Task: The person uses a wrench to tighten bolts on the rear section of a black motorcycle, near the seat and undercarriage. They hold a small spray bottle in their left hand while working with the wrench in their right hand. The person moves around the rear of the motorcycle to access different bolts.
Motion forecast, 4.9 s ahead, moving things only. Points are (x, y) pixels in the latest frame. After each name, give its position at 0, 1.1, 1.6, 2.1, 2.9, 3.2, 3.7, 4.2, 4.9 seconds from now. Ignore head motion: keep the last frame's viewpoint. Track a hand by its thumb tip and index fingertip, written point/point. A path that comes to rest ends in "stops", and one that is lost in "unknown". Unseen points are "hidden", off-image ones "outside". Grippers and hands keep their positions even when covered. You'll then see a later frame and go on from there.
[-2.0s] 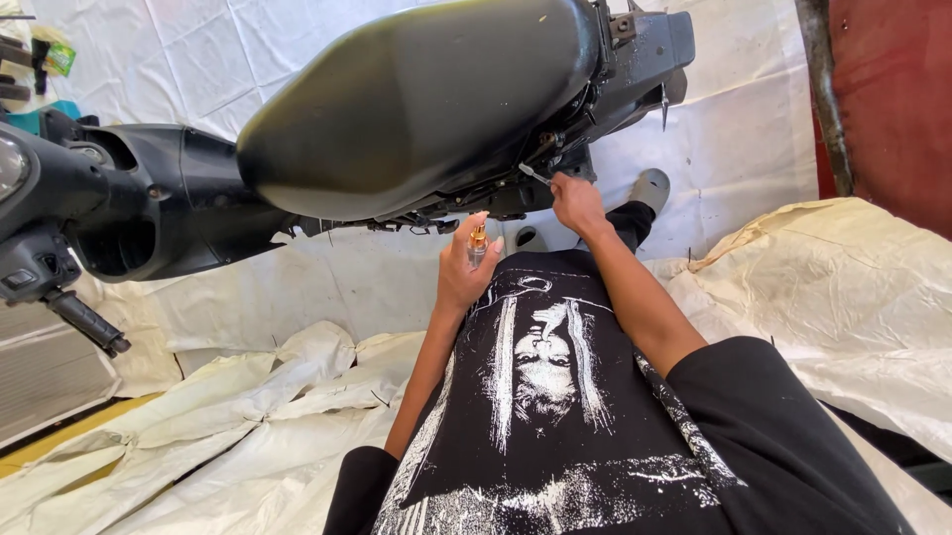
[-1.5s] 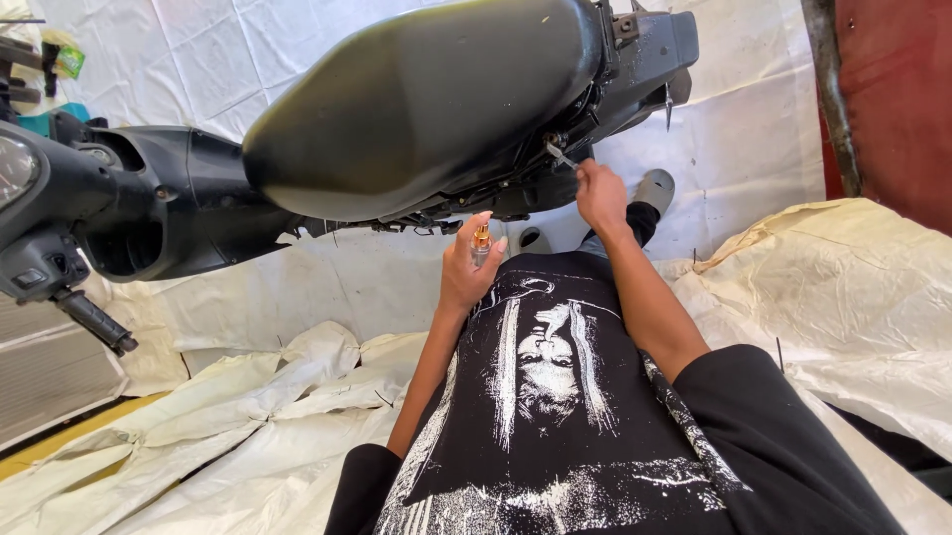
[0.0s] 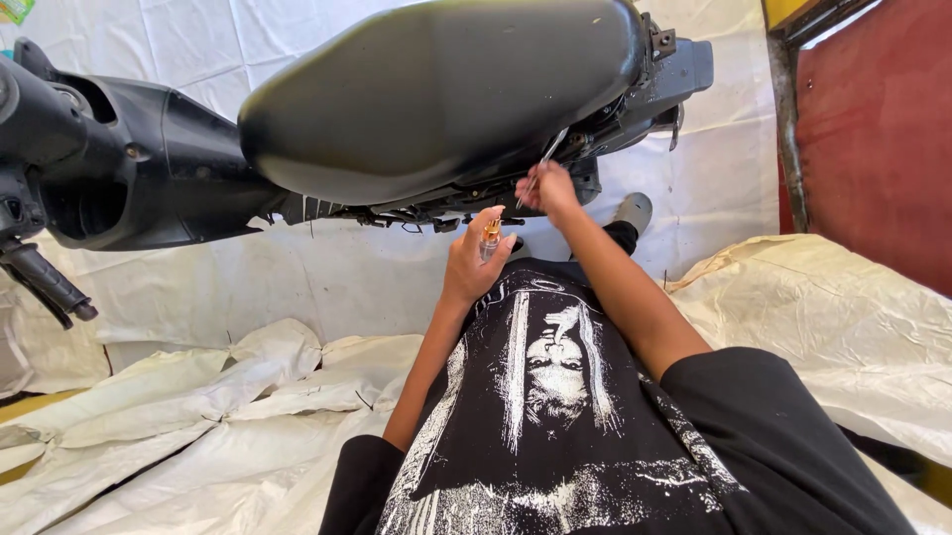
slim gray brush-like hand tool: (546, 156) (521, 168) (529, 170) (532, 173) (545, 166) (538, 174) (549, 161) (524, 192) (540, 180)
left hand: (511, 240)/(499, 209) (499, 253)/(487, 223) (509, 254)/(500, 223) (512, 251)/(501, 222) (506, 260)/(495, 230) (507, 253)/(495, 222) (500, 254)/(485, 223) (502, 252)/(489, 220) (504, 253)/(495, 222)
right hand: (544, 164)/(534, 169) (530, 155)/(517, 162) (526, 178)/(515, 185) (530, 179)/(519, 186) (546, 171)/(533, 182) (535, 182)/(522, 194) (549, 166)/(535, 177) (524, 199)/(514, 213) (546, 191)/(550, 205)

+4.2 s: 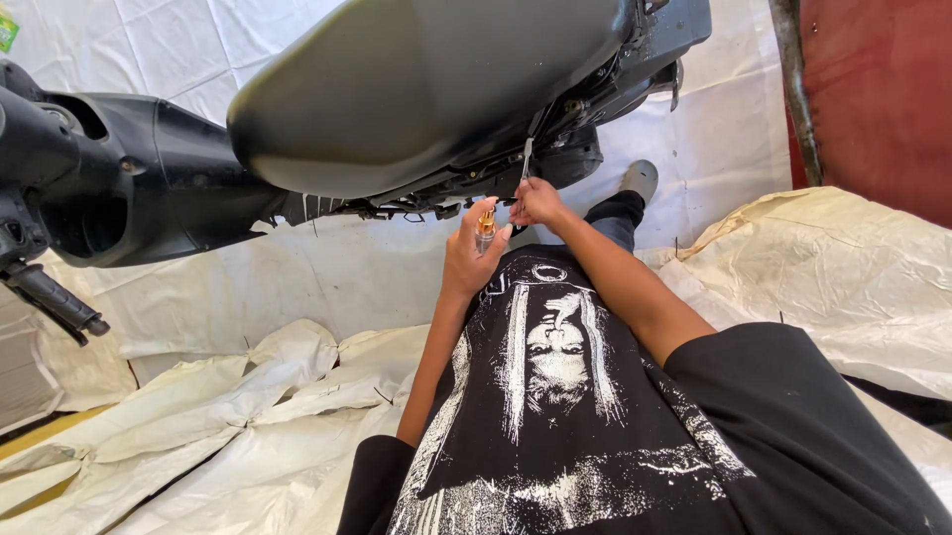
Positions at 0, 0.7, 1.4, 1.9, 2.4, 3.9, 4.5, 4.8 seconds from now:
small clear spray bottle with gold top: (485, 233) (488, 235) (492, 229) (507, 241) (529, 251) (528, 268) (526, 272) (524, 277)
slim gray brush-like hand tool: (525, 169) (541, 155) (524, 150) (544, 140) (549, 119) (520, 139) (517, 145) (514, 145)
left hand: (508, 231)/(492, 200) (510, 233)/(498, 201) (509, 211)/(477, 189) (520, 219)/(485, 208) (537, 228)/(498, 223) (535, 246)/(499, 242) (534, 250)/(498, 247) (532, 255)/(496, 250)
right hand: (526, 177)/(517, 192) (549, 166)/(553, 180) (542, 151)/(556, 147) (564, 136)/(575, 129) (566, 114)/(582, 107) (537, 130)/(555, 124) (533, 140)/(552, 134) (531, 141)/(546, 136)

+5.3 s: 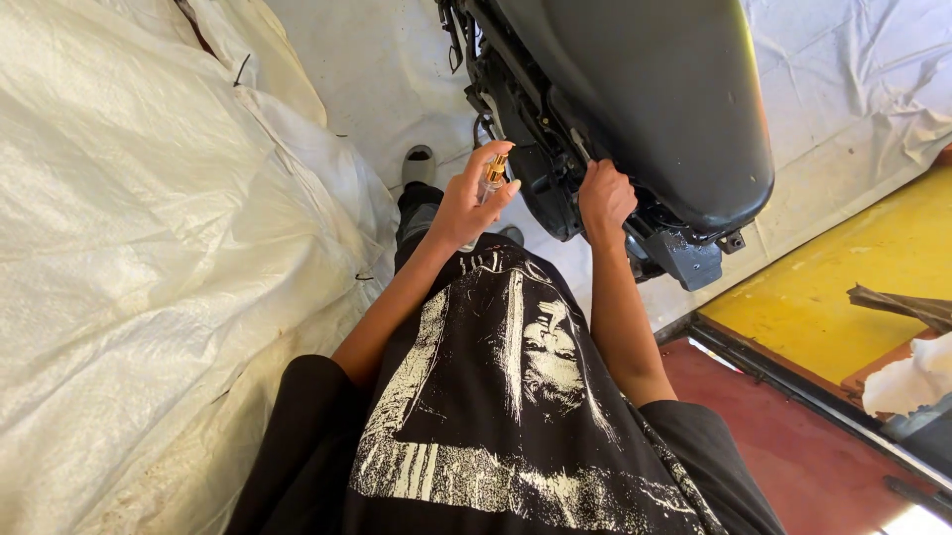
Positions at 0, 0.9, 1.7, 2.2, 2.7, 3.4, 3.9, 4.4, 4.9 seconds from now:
small clear spray bottle with gold top: (489, 184) (457, 118) (482, 135) (509, 148) (516, 156) (464, 120) (405, 68) (429, 65) (404, 64)
slim gray brush-like hand tool: (583, 150) (574, 149) (586, 143) (573, 149) (571, 149) (566, 128) (547, 118) (552, 110) (549, 109)
left hand: (518, 188)/(511, 144) (484, 124)/(478, 78) (502, 144)/(514, 102) (535, 158)/(545, 122) (537, 170)/(554, 139) (486, 136)/(501, 97) (427, 84)/(434, 40) (451, 75)/(455, 33) (430, 76)/(431, 34)
right hand: (594, 165)/(597, 179) (583, 160)/(588, 175) (591, 158)/(595, 172) (586, 162)/(581, 178) (584, 165)/(578, 174) (570, 143)/(576, 151) (551, 132)/(555, 141) (551, 122)/(553, 133) (546, 122)/(549, 130)

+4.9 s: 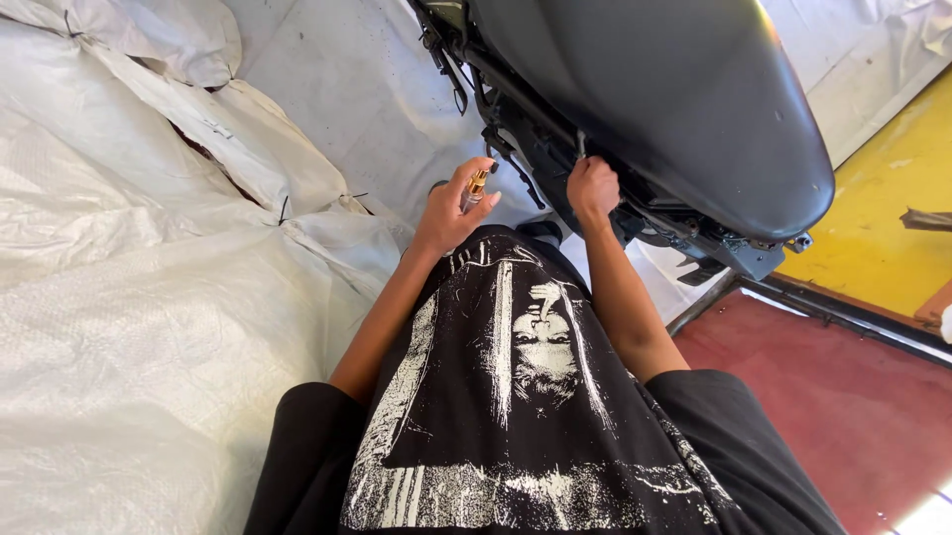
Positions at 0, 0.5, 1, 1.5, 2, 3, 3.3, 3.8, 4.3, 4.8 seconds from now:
small clear spray bottle with gold top: (472, 195) (462, 200) (503, 211) (537, 238) (546, 264) (559, 279) (558, 282) (565, 284) stops
slim gray brush-like hand tool: (582, 147) (610, 159) (615, 163) (613, 175) (608, 170) (617, 165) (621, 168) (624, 177) (634, 185) (644, 198)
left hand: (498, 198)/(491, 162) (485, 205)/(478, 170) (529, 216)/(519, 178) (563, 234)/(550, 197) (572, 259)/(554, 226) (583, 274)/(569, 242) (584, 279)/(568, 246) (590, 282)/(576, 249) stops
right hand: (583, 161)/(586, 167) (611, 167)/(613, 174) (620, 180)/(624, 188) (623, 189)/(627, 197) (617, 187)/(623, 195) (622, 180)/(625, 190) (627, 185)/(631, 193) (631, 196)/(635, 203) (641, 204)/(642, 211) (649, 217)/(647, 226)

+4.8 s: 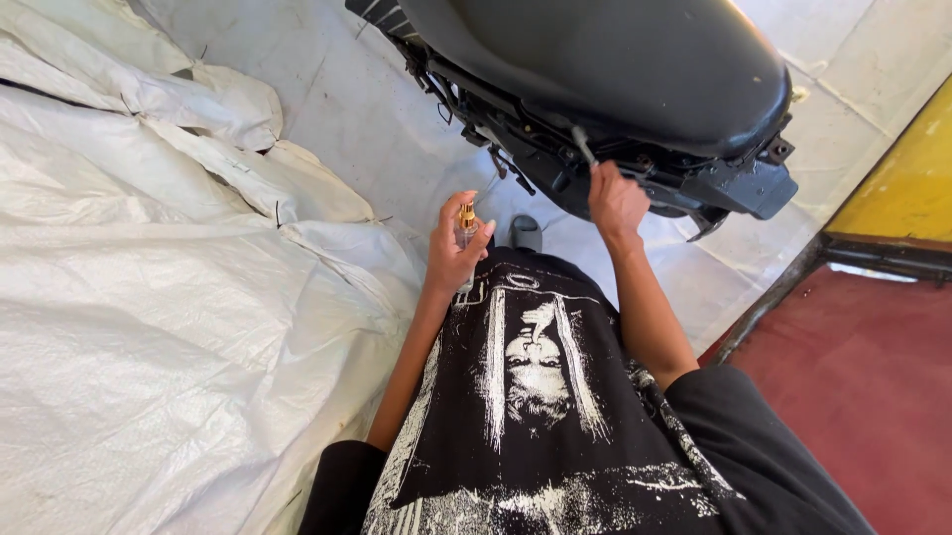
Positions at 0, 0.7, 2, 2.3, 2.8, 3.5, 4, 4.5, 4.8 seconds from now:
small clear spray bottle with gold top: (464, 230) (469, 232) (499, 176) (511, 187) (471, 145) (460, 157) (440, 149) (409, 127) (405, 123)
slim gray brush-like hand tool: (588, 152) (596, 164) (557, 146) (572, 155) (544, 139) (553, 140) (528, 129) (520, 122) (565, 155)
left hand: (491, 227)/(470, 195) (496, 227)/(477, 195) (521, 192)/(531, 159) (527, 208)/(549, 180) (488, 162)/(500, 135) (473, 179)/(494, 153) (454, 167)/(469, 146) (423, 148)/(438, 115) (422, 143)/(435, 111)
right hand: (594, 169)/(602, 181) (611, 181)/(612, 190) (567, 161)/(568, 162) (582, 178)/(581, 172) (554, 151)/(553, 152) (560, 167)/(553, 147) (530, 157)/(528, 136) (518, 152)/(519, 130) (557, 183)/(566, 163)

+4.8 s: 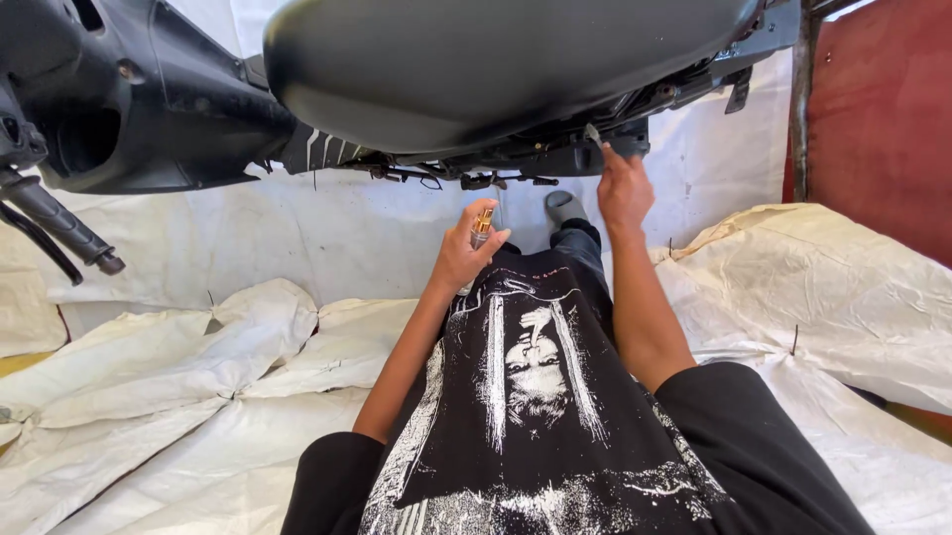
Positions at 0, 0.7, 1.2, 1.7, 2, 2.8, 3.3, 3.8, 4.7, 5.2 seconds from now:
small clear spray bottle with gold top: (479, 232) (488, 235) (473, 238) (473, 243) (468, 246) (478, 246) (511, 231) (586, 213) (621, 189) (617, 217)
slim gray brush-like hand tool: (597, 140) (554, 150) (566, 149) (587, 146) (573, 147) (590, 144) (584, 137) (602, 135) (632, 135) (605, 137)
left hand: (505, 236)/(494, 203) (513, 243)/(502, 209) (500, 243)/(487, 208) (498, 247)/(485, 215) (495, 248)/(482, 215) (504, 250)/(493, 218) (535, 230)/(522, 195) (601, 207)/(596, 176) (646, 177)/(621, 159) (631, 202)/(612, 189)
right hand: (609, 166)/(602, 144) (568, 175)/(558, 156) (579, 173)/(571, 153) (597, 171)/(593, 149) (585, 173)/(576, 151) (605, 166)/(592, 151) (604, 151)/(589, 142) (628, 138)/(612, 133) (653, 139)/(646, 132) (630, 138)/(635, 138)

